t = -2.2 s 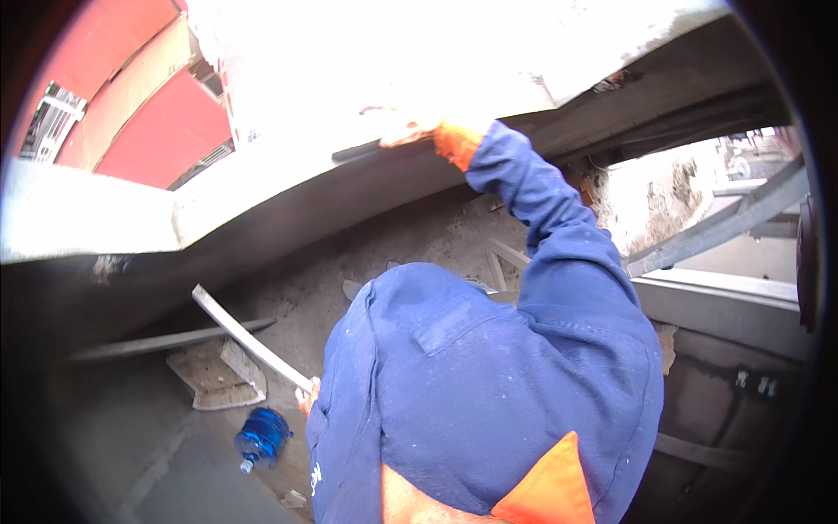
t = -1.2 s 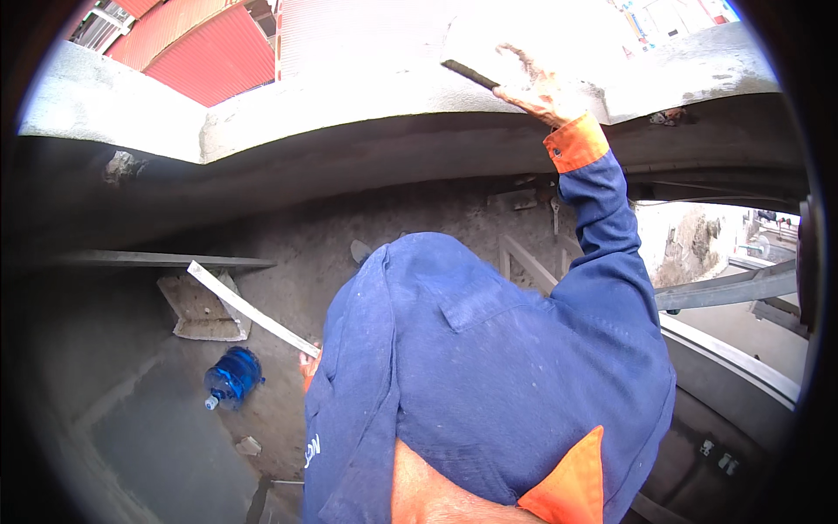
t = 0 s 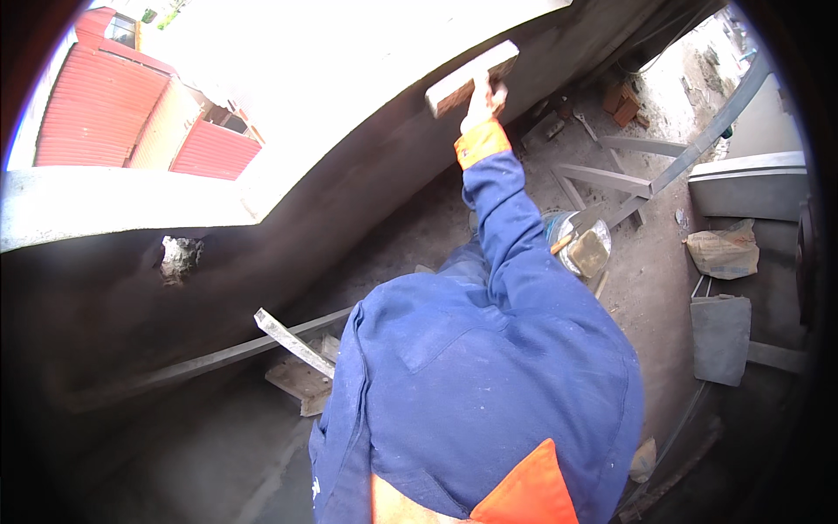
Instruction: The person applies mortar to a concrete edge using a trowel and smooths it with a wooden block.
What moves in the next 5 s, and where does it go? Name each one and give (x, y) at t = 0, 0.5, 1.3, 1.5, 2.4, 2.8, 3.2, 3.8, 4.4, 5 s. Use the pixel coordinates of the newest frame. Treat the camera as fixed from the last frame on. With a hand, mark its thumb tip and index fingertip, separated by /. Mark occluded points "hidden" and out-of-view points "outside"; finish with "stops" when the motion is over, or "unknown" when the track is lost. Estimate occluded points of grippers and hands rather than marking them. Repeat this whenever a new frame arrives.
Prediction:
rectangular wooden block float: (471, 77) (356, 167) (304, 200) (340, 152) (517, 102) (549, 120) (560, 98) (577, 177) (592, 127) (565, 78)
long aluminium straightedge tube: hidden hidden hidden hidden hidden (330, 346) (341, 296) (333, 268) (313, 267) hidden
right hand: (479, 70)/(495, 80) (338, 184)/(390, 153) (319, 213)/(320, 192) (351, 169)/(362, 146) (518, 90)/(535, 103) (554, 110)/(557, 111) (561, 101)/(566, 72) (572, 186)/(595, 158) (618, 128)/(596, 116) (587, 81)/(562, 65)

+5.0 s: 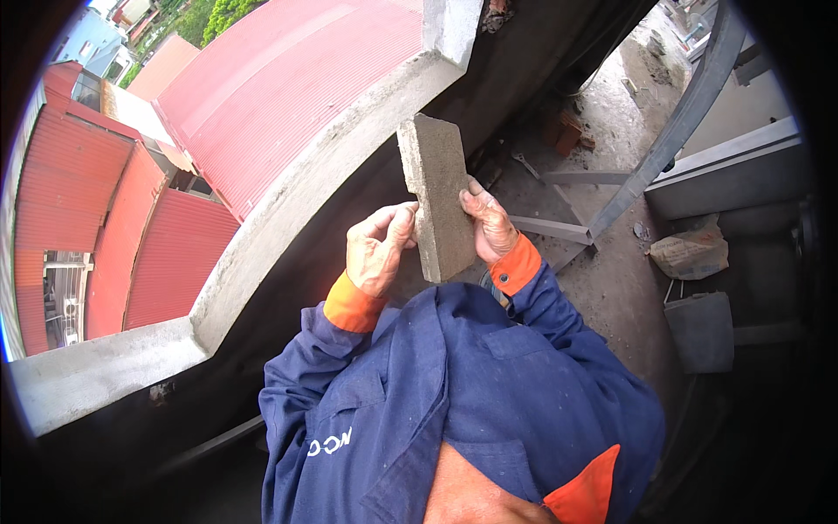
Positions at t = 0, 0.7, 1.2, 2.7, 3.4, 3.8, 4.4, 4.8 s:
rectangular wooden block float: (437, 196) (408, 152) (394, 85) (445, 96) (348, 85) (384, 78) (412, 78) (387, 89)
left hand: (416, 220)/(416, 207) (384, 177)/(396, 140) (387, 117)/(383, 75) (444, 128)/(438, 87) (308, 78)/(318, 86) (366, 65)/(388, 68) (393, 66)/(410, 71) (366, 78)/(379, 82)
right hand: (462, 193)/(442, 171) (437, 145)/(391, 159) (482, 132)/(471, 136) (498, 138)/(493, 141) (506, 45)/(502, 45) (513, 49)/(513, 42) (517, 54)/(514, 48) (528, 54)/(511, 55)

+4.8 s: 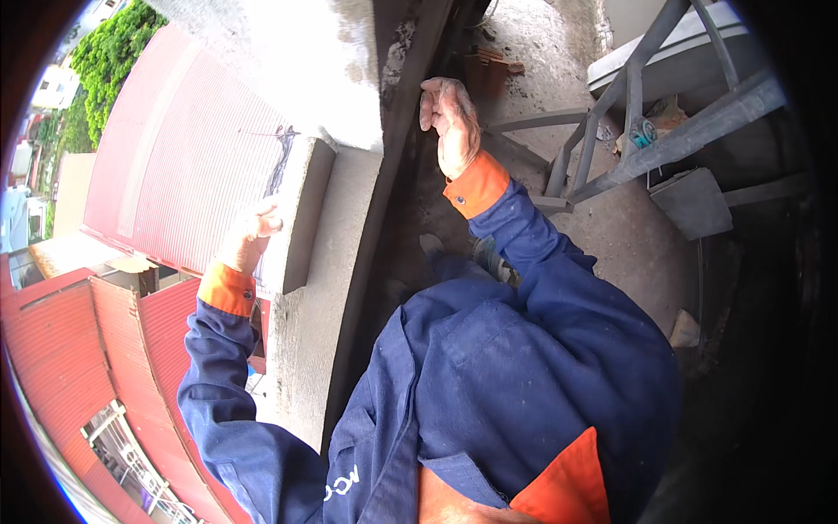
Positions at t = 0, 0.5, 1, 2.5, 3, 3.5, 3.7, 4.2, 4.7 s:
rectangular wooden block float: (296, 214) (280, 325) (431, 264) (414, 373) (459, 351) (388, 417) (395, 433) (425, 430) (431, 437)
pointed steel trowel with wooden handle: hidden hidden hidden (508, 253) (502, 312) (491, 244) (310, 391) (234, 440) (234, 466)
left hand: (266, 225)/(280, 203) (286, 356)/(249, 298) (454, 282)/(453, 240) (404, 384)/(409, 364) (437, 357)/(451, 350) (386, 428)/(379, 404) (393, 440)/(388, 426) (418, 435)/(418, 425) (423, 441)/(427, 435)
right hand: (453, 84)/(426, 87) (456, 145)/(454, 149) (475, 273)/(456, 232) (489, 276)/(498, 281) (523, 335)/(513, 317) (559, 289)/(553, 258) (381, 421)/(340, 382) (215, 432)/(193, 407) (214, 460)/(205, 434)

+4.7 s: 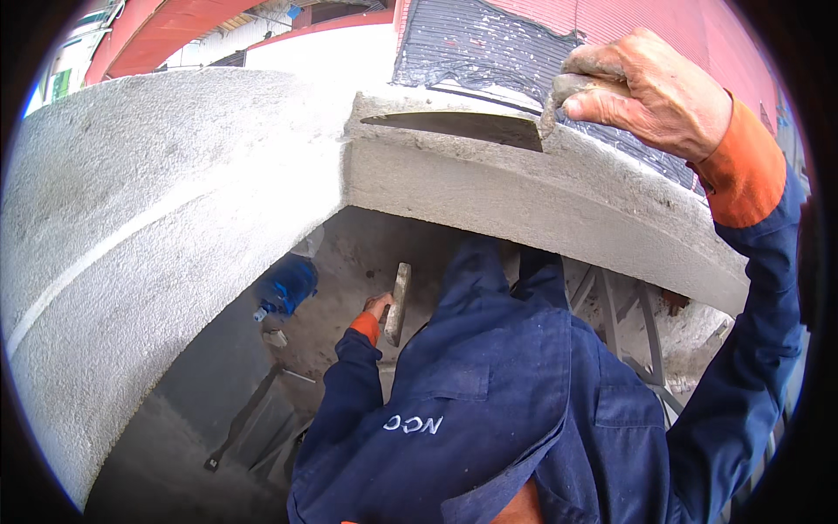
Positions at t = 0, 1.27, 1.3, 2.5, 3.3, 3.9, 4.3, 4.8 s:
pointed steel trowel with wooden handle: (484, 128) (466, 205) (465, 204) (517, 215) (566, 225) (579, 231) (635, 172) (654, 255)
right hand: (565, 118)/(574, 85) (579, 190)/(584, 131) (580, 191)/(584, 131) (641, 218)/(652, 161) (648, 223)/(648, 168) (657, 235)/(659, 186) (691, 200)/(695, 157) (712, 259)/(715, 218)

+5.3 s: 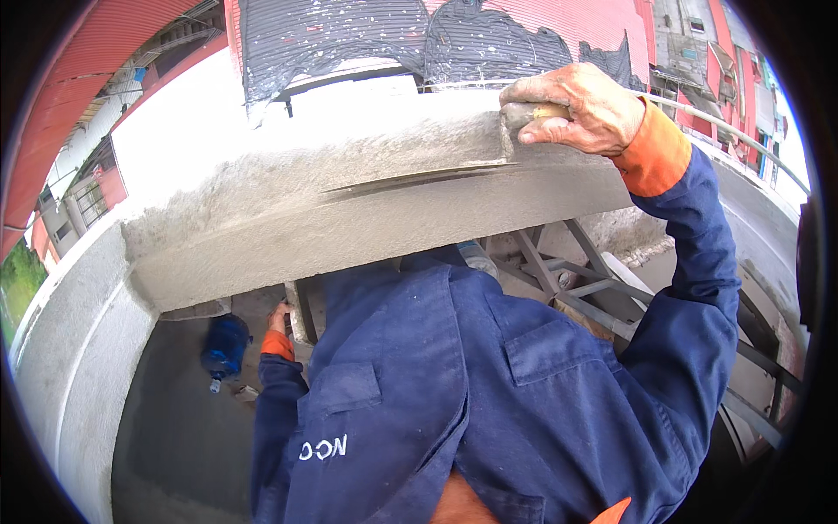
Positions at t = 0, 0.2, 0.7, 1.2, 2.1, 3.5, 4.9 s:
rectangular wooden block float: (300, 310) (298, 311) (305, 303) (316, 295) (324, 290) (322, 290) (317, 292)
pointed steel trowel with wooden handle: (448, 173) (559, 35) (578, 105) (454, 66) (343, 80) (361, 88) (500, 121)
left hand: (286, 304)/(291, 303) (285, 310)/(290, 307) (292, 298)/(296, 296) (305, 296)/(307, 289) (315, 294)/(316, 284) (314, 294)/(315, 284) (307, 293)/(309, 284)
right hand: (532, 135)/(512, 89) (613, 73)/(606, 39) (626, 108)/(618, 76) (558, 115)/(561, 69) (434, 111)/(416, 79) (465, 123)/(442, 89) (596, 159)/(586, 119)

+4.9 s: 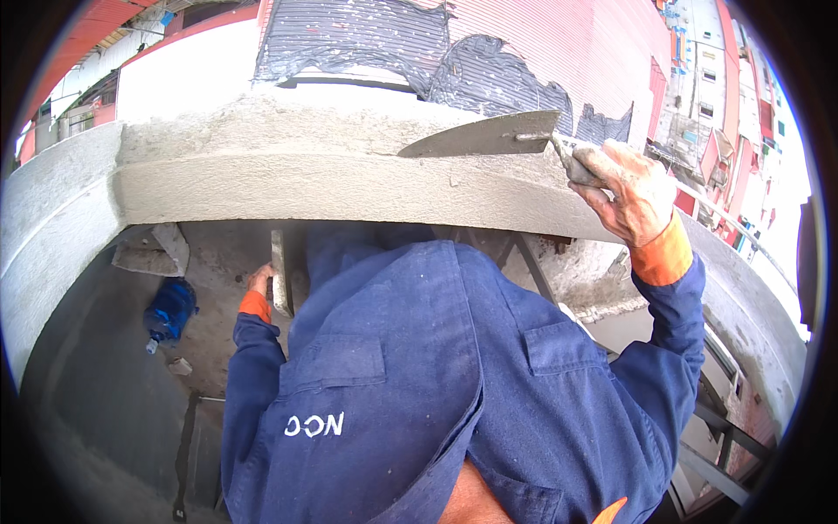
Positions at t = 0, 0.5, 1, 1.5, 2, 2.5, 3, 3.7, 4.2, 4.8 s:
rectangular wooden block float: (280, 271) (279, 270) (258, 279) (238, 294) (624, 274) (584, 422) (573, 416) (550, 354) (545, 362) hidden
pointed steel trowel with wooden handle: (508, 136) (575, 159) (699, 171) (702, 223) (727, 265) (513, 411) (640, 359) (655, 139) (648, 159) (654, 187)
left hand: (271, 269)/(273, 262) (269, 268)/(272, 262) (251, 276)/(256, 276) (232, 291)/(234, 275) (550, 339)/(637, 272) (631, 389)/(594, 384) (566, 380)/(578, 346) (621, 113)/(625, 91) (627, 132)/(628, 103) (642, 157)/(644, 131)
right hand: (586, 188)/(585, 150) (623, 232)/(637, 197) (691, 221)/(706, 205) (688, 271)/(679, 249) (604, 413)/(625, 286) (575, 442)/(597, 409) (566, 452)/(604, 395) (556, 379)/(561, 359) (555, 381)/(559, 365) unknown

